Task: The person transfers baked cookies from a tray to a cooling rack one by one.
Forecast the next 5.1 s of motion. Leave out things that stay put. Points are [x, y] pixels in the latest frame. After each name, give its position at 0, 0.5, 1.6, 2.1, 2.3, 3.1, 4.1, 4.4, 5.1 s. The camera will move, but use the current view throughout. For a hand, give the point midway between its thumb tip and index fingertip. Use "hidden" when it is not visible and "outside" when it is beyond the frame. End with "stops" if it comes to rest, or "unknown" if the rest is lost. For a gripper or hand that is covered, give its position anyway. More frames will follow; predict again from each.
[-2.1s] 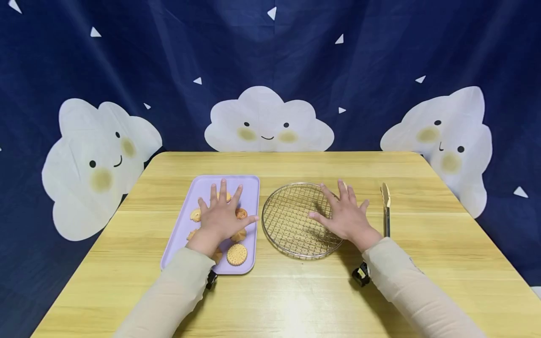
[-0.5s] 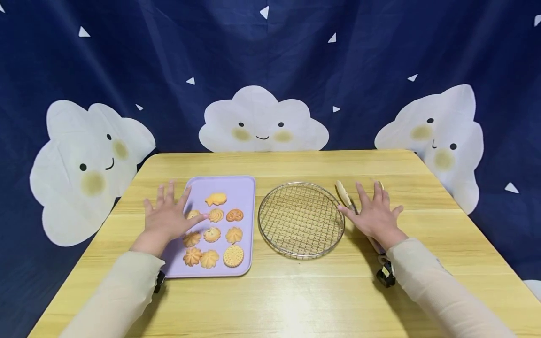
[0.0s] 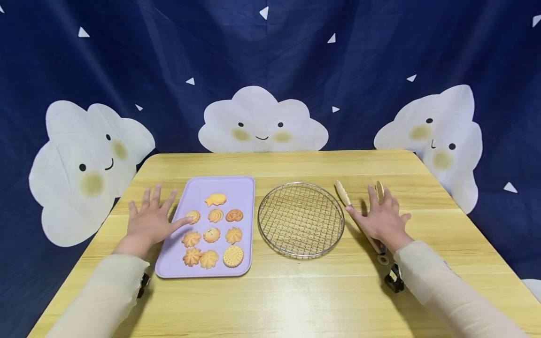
metal tongs with cream tips: [368, 215] [368, 215] [368, 215] [367, 215] [368, 215] [370, 208] [349, 197] [339, 198] [315, 204]
left hand: [180, 204] [174, 210] [174, 220] [174, 220] unknown
right hand: [360, 195] [366, 202] [369, 212] [370, 212] [371, 212] [376, 205] [351, 198] [340, 199] [318, 204]

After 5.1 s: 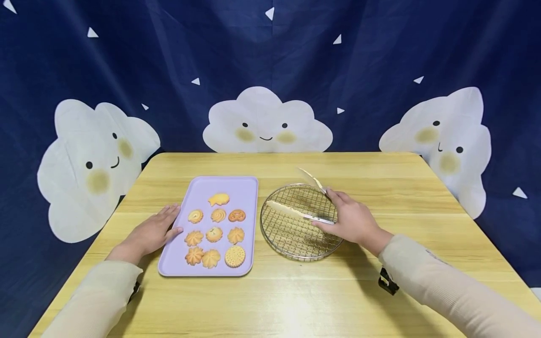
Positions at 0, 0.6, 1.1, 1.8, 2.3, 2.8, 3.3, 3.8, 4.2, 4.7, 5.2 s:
metal tongs with cream tips: [318, 206] [298, 215] [285, 231] [274, 244] [270, 246] [269, 246] [270, 238] [280, 228] [291, 220] [307, 208] [322, 203]
round dotted sandwich cookie: [236, 256] [236, 256] [236, 256] [236, 256] [236, 256] [234, 255] [233, 241] [244, 223] [257, 213] [277, 198] [293, 192]
right hand: [320, 206] [301, 215] [287, 230] [278, 243] [273, 246] [272, 246] [275, 239] [285, 231] [296, 223] [313, 212] [325, 206]

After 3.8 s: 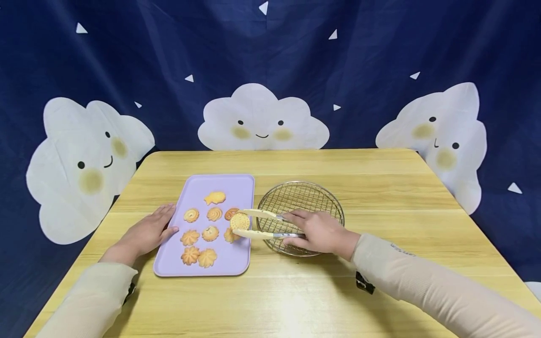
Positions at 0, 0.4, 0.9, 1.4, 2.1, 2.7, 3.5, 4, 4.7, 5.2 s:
metal tongs with cream tips: [276, 226] [288, 218] [304, 207] [319, 201] [326, 201] [327, 200] [318, 198] [306, 200] [284, 215] [272, 225]
round dotted sandwich cookie: [240, 223] [253, 211] [274, 196] [289, 190] [299, 189] stops
right hand: [282, 229] [293, 221] [310, 210] [322, 204] [330, 203] [331, 203] [322, 199] [310, 200] [288, 215] [276, 224]

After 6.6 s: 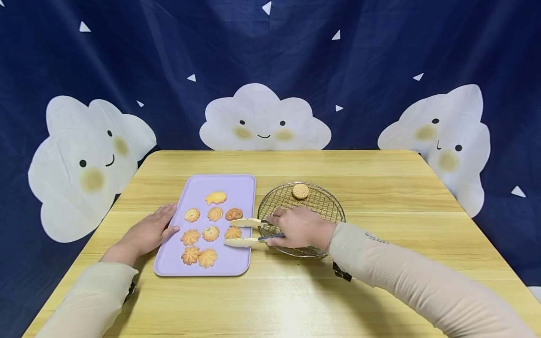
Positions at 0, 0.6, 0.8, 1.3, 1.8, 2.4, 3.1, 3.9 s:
metal tongs with cream tips: [263, 231] [262, 229] [266, 225] [279, 217] [301, 213] [324, 209] [342, 210] [351, 211]
flower-shaped swirl cookie: [233, 234] [232, 230] [232, 223] [244, 212] [267, 204] [290, 198] [310, 199] [319, 201]
right hand: [266, 233] [267, 230] [270, 226] [282, 220] [304, 216] [329, 211] [348, 213] [356, 214]

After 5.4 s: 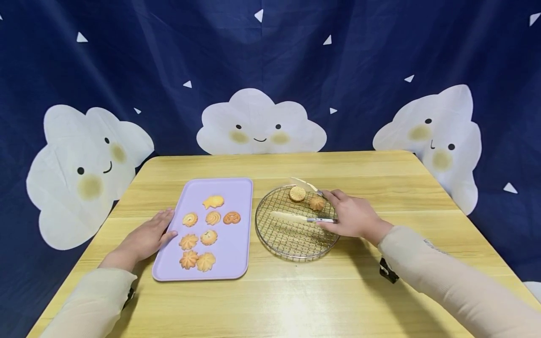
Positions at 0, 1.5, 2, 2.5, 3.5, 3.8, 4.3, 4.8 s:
metal tongs with cream tips: [314, 207] [262, 214] [257, 215] [257, 217] [265, 205] [274, 201] [288, 202] [302, 203]
brown pretzel-shaped cookie: [232, 218] [232, 218] [232, 218] [232, 216] [236, 203] [245, 198] [260, 196] [273, 196]
right hand: [319, 207] [265, 214] [260, 214] [259, 217] [268, 208] [277, 204] [292, 204] [304, 205]

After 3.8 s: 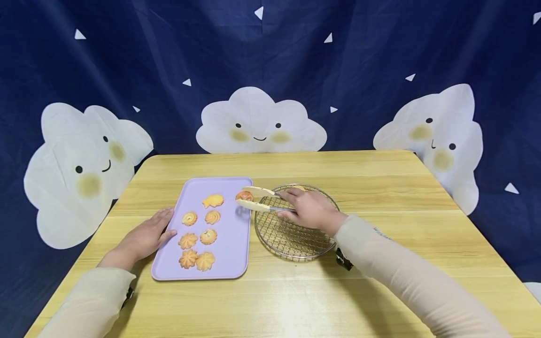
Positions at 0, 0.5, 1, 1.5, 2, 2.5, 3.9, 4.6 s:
metal tongs with cream tips: [274, 201] [288, 202] [301, 203] [304, 204] [305, 205] [303, 203] [256, 232] [242, 248]
brown pretzel-shaped cookie: [244, 197] [259, 195] [273, 196] [276, 197] stops
right hand: [277, 204] [292, 203] [304, 205] [308, 205] [308, 206] [306, 203] [259, 230] [245, 247]

